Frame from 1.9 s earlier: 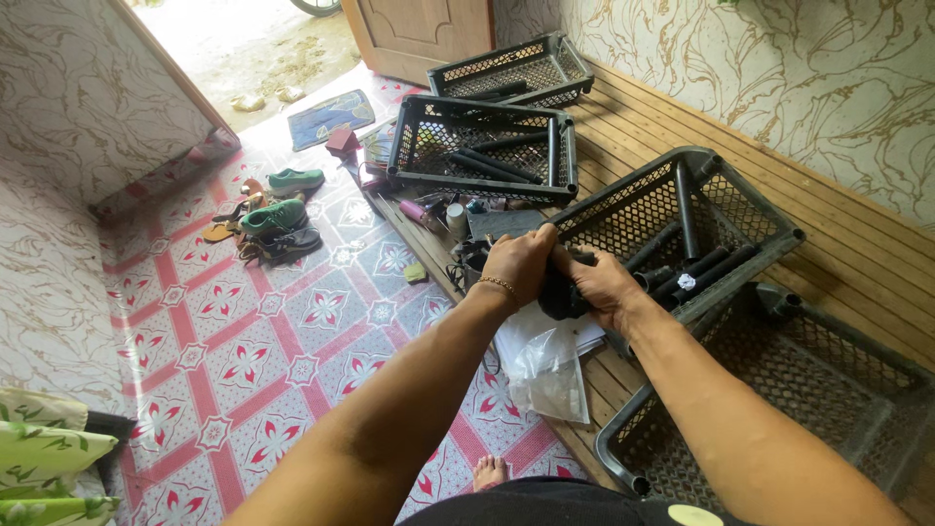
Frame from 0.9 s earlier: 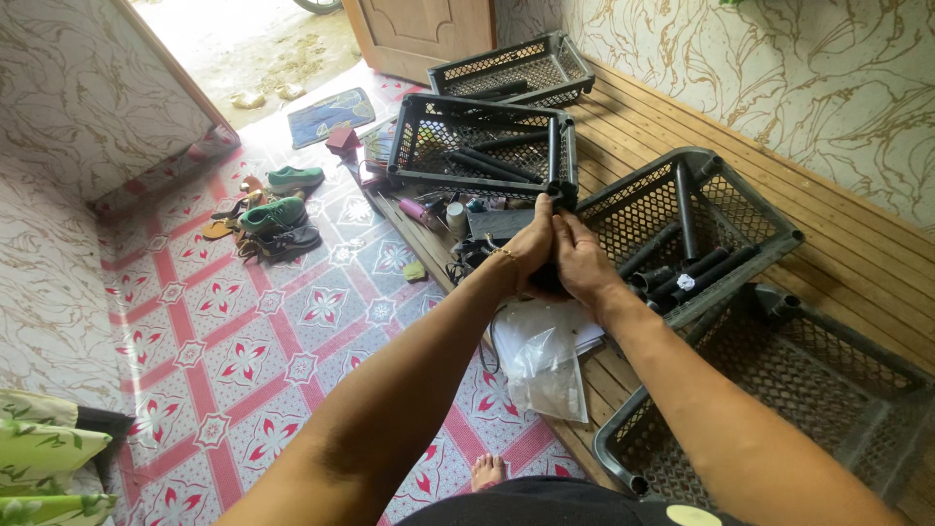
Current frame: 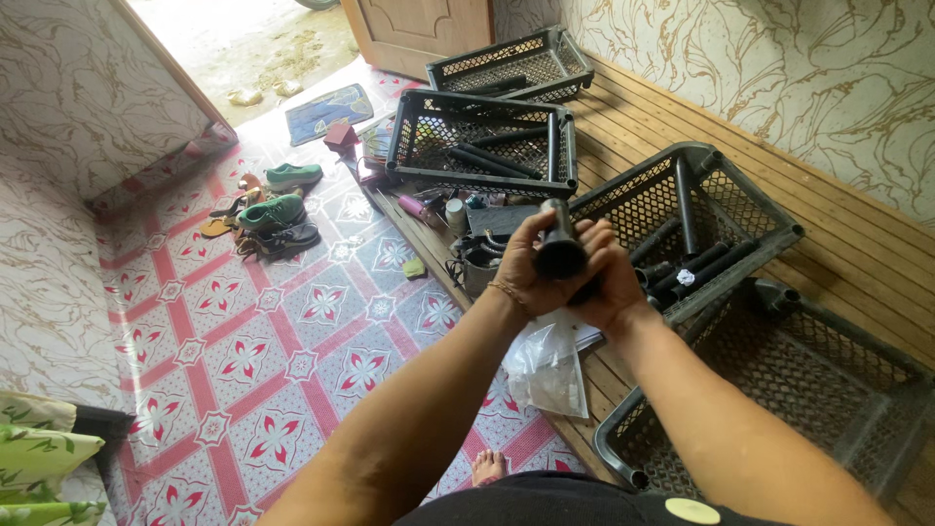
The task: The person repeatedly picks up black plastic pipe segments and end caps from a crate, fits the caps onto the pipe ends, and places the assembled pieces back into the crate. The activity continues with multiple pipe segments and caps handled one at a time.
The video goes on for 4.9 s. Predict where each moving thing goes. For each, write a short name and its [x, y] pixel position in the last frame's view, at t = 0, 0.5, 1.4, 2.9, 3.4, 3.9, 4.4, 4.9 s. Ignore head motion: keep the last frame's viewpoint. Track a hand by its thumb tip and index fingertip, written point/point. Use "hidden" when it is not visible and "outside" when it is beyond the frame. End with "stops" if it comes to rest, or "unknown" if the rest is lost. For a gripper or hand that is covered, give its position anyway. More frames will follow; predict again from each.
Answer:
black cloth rag: [586, 289] [559, 285] [546, 223] [607, 235] [603, 209] [594, 224] [593, 206] [574, 204]
black plastic end cap: [560, 245] [530, 253] [557, 276] [579, 265] [577, 251] [573, 247] stops
left hand: [545, 213]/[583, 224] [520, 216]/[521, 226] [544, 234]/[558, 260] [596, 263]/[592, 261] [588, 251]/[596, 267] [578, 274]/[556, 252] [573, 210]/[590, 251] [570, 205]/[584, 216]
right hand: [583, 236]/[566, 231] [566, 259]/[552, 261] [547, 241]/[548, 234] [586, 215]/[589, 209] [589, 204]/[598, 189] [576, 226]/[587, 218] [595, 203]/[600, 196] [572, 200]/[578, 196]

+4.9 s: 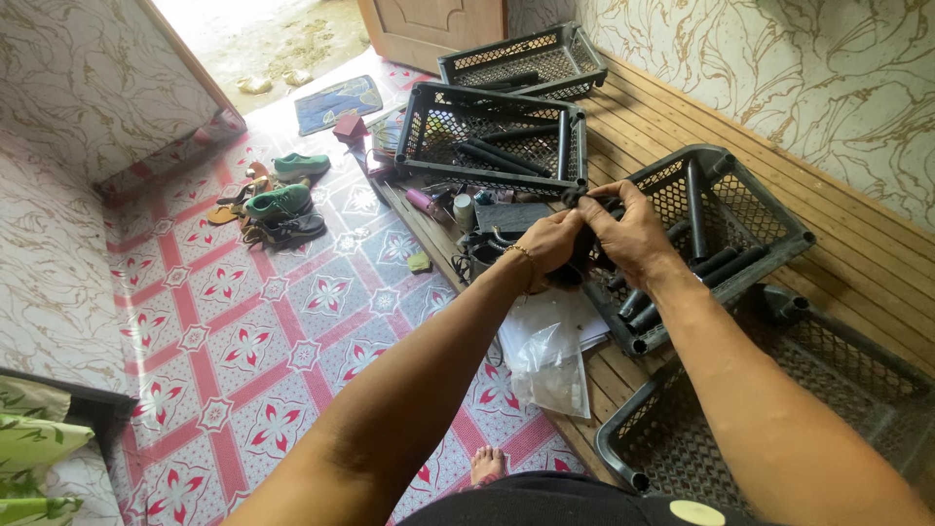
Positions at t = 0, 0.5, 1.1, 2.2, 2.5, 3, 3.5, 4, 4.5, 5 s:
black cloth rag: [584, 205] [632, 237] [582, 237] [575, 289] [579, 304] [577, 310] [576, 267] [602, 231] [576, 244] [599, 259]
black plastic end cap: [580, 245] [553, 252] [552, 234] [532, 235] [531, 239] [555, 253] [553, 249] [537, 252] [553, 261] [576, 230]
left hand: [581, 205]/[594, 217] [573, 225]/[571, 256] [553, 204]/[577, 227] [543, 211]/[552, 235] [543, 218]/[548, 240] [551, 226]/[554, 251] [545, 224]/[551, 248] [521, 217]/[542, 235] [550, 222]/[573, 234] [553, 206]/[580, 221]
right hand: [583, 201]/[590, 197] [644, 198]/[643, 209] [569, 237]/[564, 219] [555, 240]/[543, 244] [549, 270]/[541, 264] [540, 266]/[539, 262] [544, 266]/[562, 278] [592, 210]/[589, 211] [551, 240]/[562, 229] [591, 205]/[575, 235]

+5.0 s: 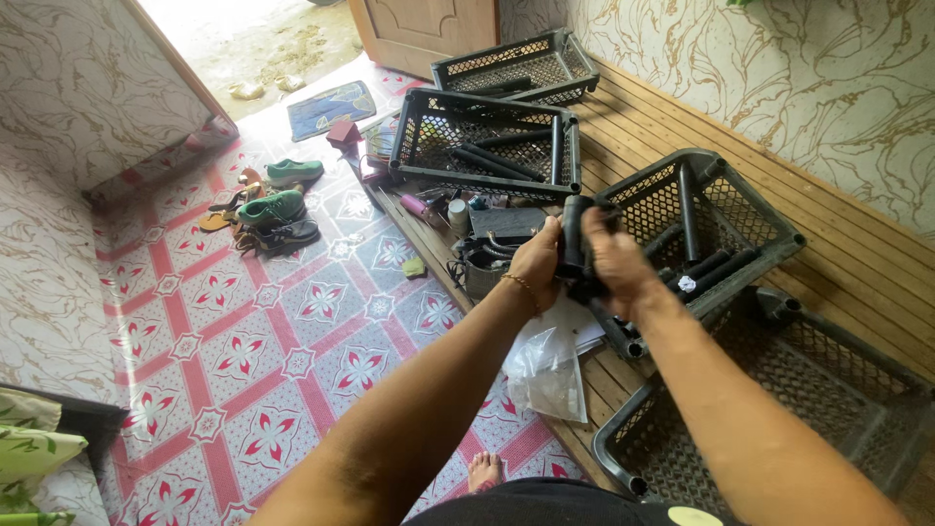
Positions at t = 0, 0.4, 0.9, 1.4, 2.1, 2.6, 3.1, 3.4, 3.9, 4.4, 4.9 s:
black cloth rag: [596, 263] [595, 206] [642, 202] [659, 213] [606, 277] [606, 263] [596, 208] [567, 223] [653, 214] [626, 245] [634, 215]
black plastic end cap: [573, 234] [582, 213] [619, 196] [611, 216] [605, 219] [565, 208] [567, 225] [583, 210] [617, 224] [605, 221] [599, 233]
left hand: [550, 210]/[577, 225] [553, 205]/[581, 226] [581, 212]/[586, 267] [586, 199]/[613, 241] [624, 229]/[611, 209] [589, 205]/[584, 204] [569, 222]/[575, 235] [544, 208]/[562, 228] [584, 224]/[597, 243] [592, 216]/[606, 228] [572, 217]/[560, 224]
right hand: [589, 209]/[572, 239] [590, 199]/[585, 213] [596, 196]/[609, 202] [654, 191]/[626, 212] [661, 210]/[618, 235] [695, 228]/[655, 238] [633, 179]/[588, 179] [563, 218]/[614, 179] [634, 200]/[619, 217] [653, 194]/[608, 205] [623, 192]/[602, 218]

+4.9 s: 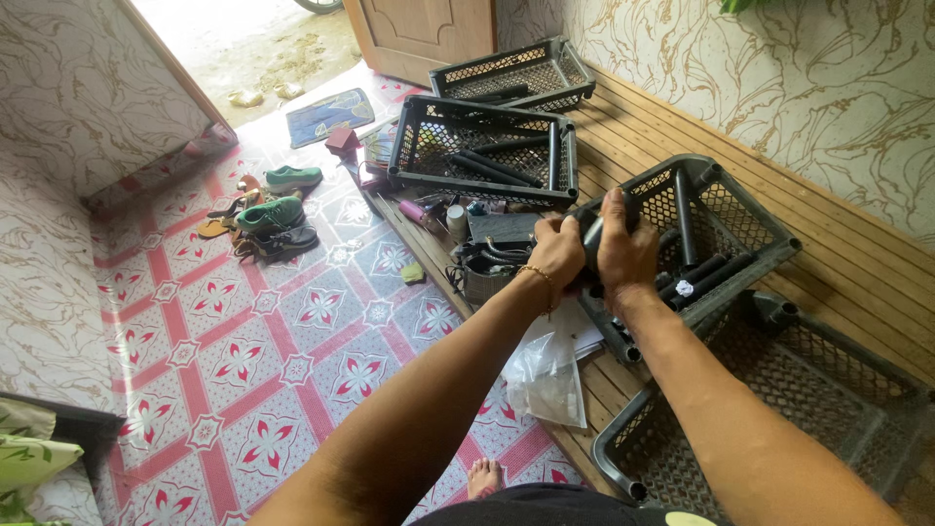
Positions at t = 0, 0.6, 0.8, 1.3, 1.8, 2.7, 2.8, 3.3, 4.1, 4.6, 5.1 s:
black cloth rag: [628, 216] [597, 260] [618, 225] [574, 267] [645, 216] [631, 234] [617, 239] [624, 251] [609, 319] [592, 322] [615, 315]
black plastic end cap: [595, 234] [601, 219] [591, 244] [571, 226] [611, 235] [594, 248] [592, 259] [585, 261] [586, 280] [581, 284] [612, 272]
left hand: [568, 219]/[555, 226] [590, 208]/[582, 217] [592, 214]/[597, 239] [567, 218]/[580, 248] [623, 233]/[619, 255] [598, 274]/[580, 253] [601, 284]/[572, 262] [595, 238]/[605, 260] [593, 305]/[587, 315] [590, 304]/[594, 317] [607, 303]/[606, 282]
right hand: [616, 193]/[597, 219] [616, 195]/[598, 236] [597, 198]/[612, 228] [574, 206]/[576, 192] [663, 190]/[646, 201] [603, 216]/[603, 245] [587, 231]/[596, 250] [615, 208]/[604, 225] [590, 262]/[593, 273] [593, 251]/[586, 267] [664, 246]/[636, 269]

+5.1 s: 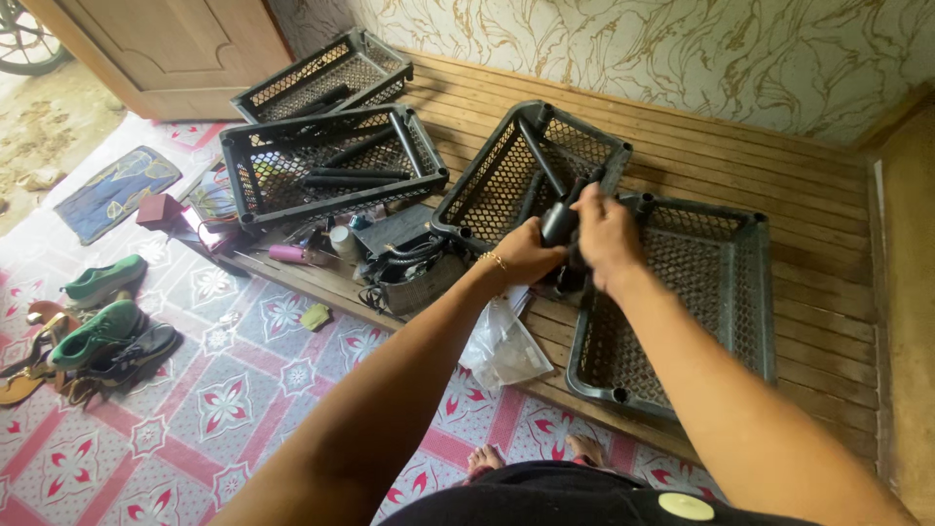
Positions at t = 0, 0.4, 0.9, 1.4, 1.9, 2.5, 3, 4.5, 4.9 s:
black cloth rag: [576, 263] [613, 228] [610, 188] [575, 201] [572, 232] [580, 247] [610, 259] [597, 279] [574, 272]
black plastic end cap: [557, 228] [551, 224] [538, 220] [543, 212] [536, 217] [544, 224] [570, 220] [565, 308] [537, 281]
left hand: [567, 256]/[553, 239] [536, 200]/[562, 219] [516, 193]/[555, 203] [520, 192]/[550, 208] [537, 193]/[548, 223] [549, 203]/[566, 223] [588, 212]/[568, 209] [583, 319]/[575, 300] [555, 306]/[528, 286]
right hand: [593, 188]/[574, 217] [642, 184]/[635, 167] [633, 168]/[648, 159] [564, 211]/[563, 180] [563, 246]/[566, 212] [570, 256]/[575, 233] [598, 266]/[608, 251] [576, 285]/[575, 270] [551, 271]/[573, 260]

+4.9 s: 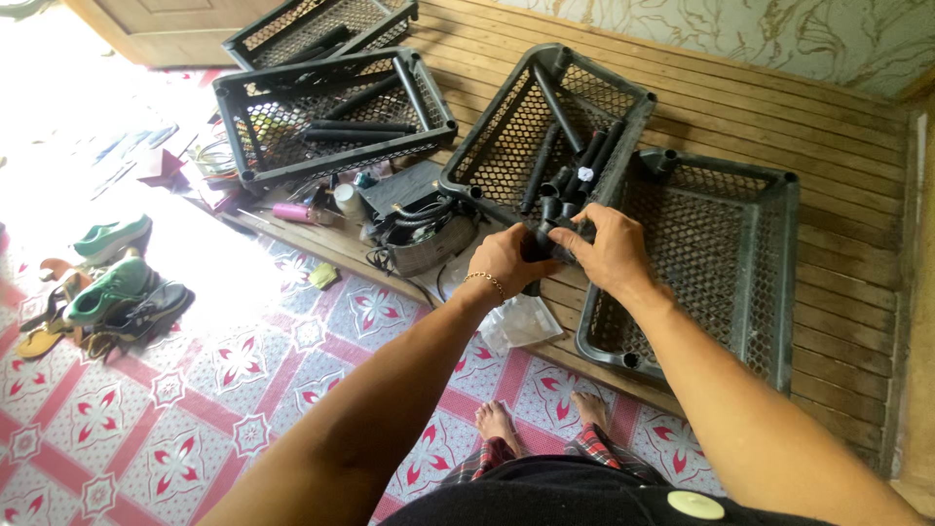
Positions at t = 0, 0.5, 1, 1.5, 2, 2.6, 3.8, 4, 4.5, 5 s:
black cloth rag: [576, 234] [569, 271] [627, 280] [642, 393] [614, 377] [704, 353] [674, 339] [666, 325] [622, 259] [558, 203]
black plastic end cap: [538, 244] [544, 261] [506, 267] [504, 282] [523, 303] [546, 322] [579, 314] stops
black plastic mesh crate: [694, 269] [694, 269] [694, 269] [694, 269] [696, 297] [744, 270] [760, 250] stops
black plastic end cap: [549, 209] [549, 209] [549, 209] [549, 209] [549, 209] [549, 209] [564, 178] [566, 173] [577, 217] [524, 224]
left hand: [555, 270]/[528, 248] [547, 275]/[548, 242] [518, 274]/[497, 255] [522, 296]/[508, 275] [546, 314]/[532, 296] [567, 326]/[561, 304] [545, 174]/[550, 164] [564, 187]/[558, 174] [552, 222]/[555, 227] [532, 217]/[546, 220]
right hand: [551, 234]/[575, 222] [554, 283]/[549, 259] [593, 273]/[605, 275] [640, 369]/[643, 378] [630, 357]/[613, 368] [718, 338]/[710, 333] [689, 327]/[687, 321] [666, 318]/[677, 309] [630, 249]/[635, 236] [555, 216]/[557, 201]

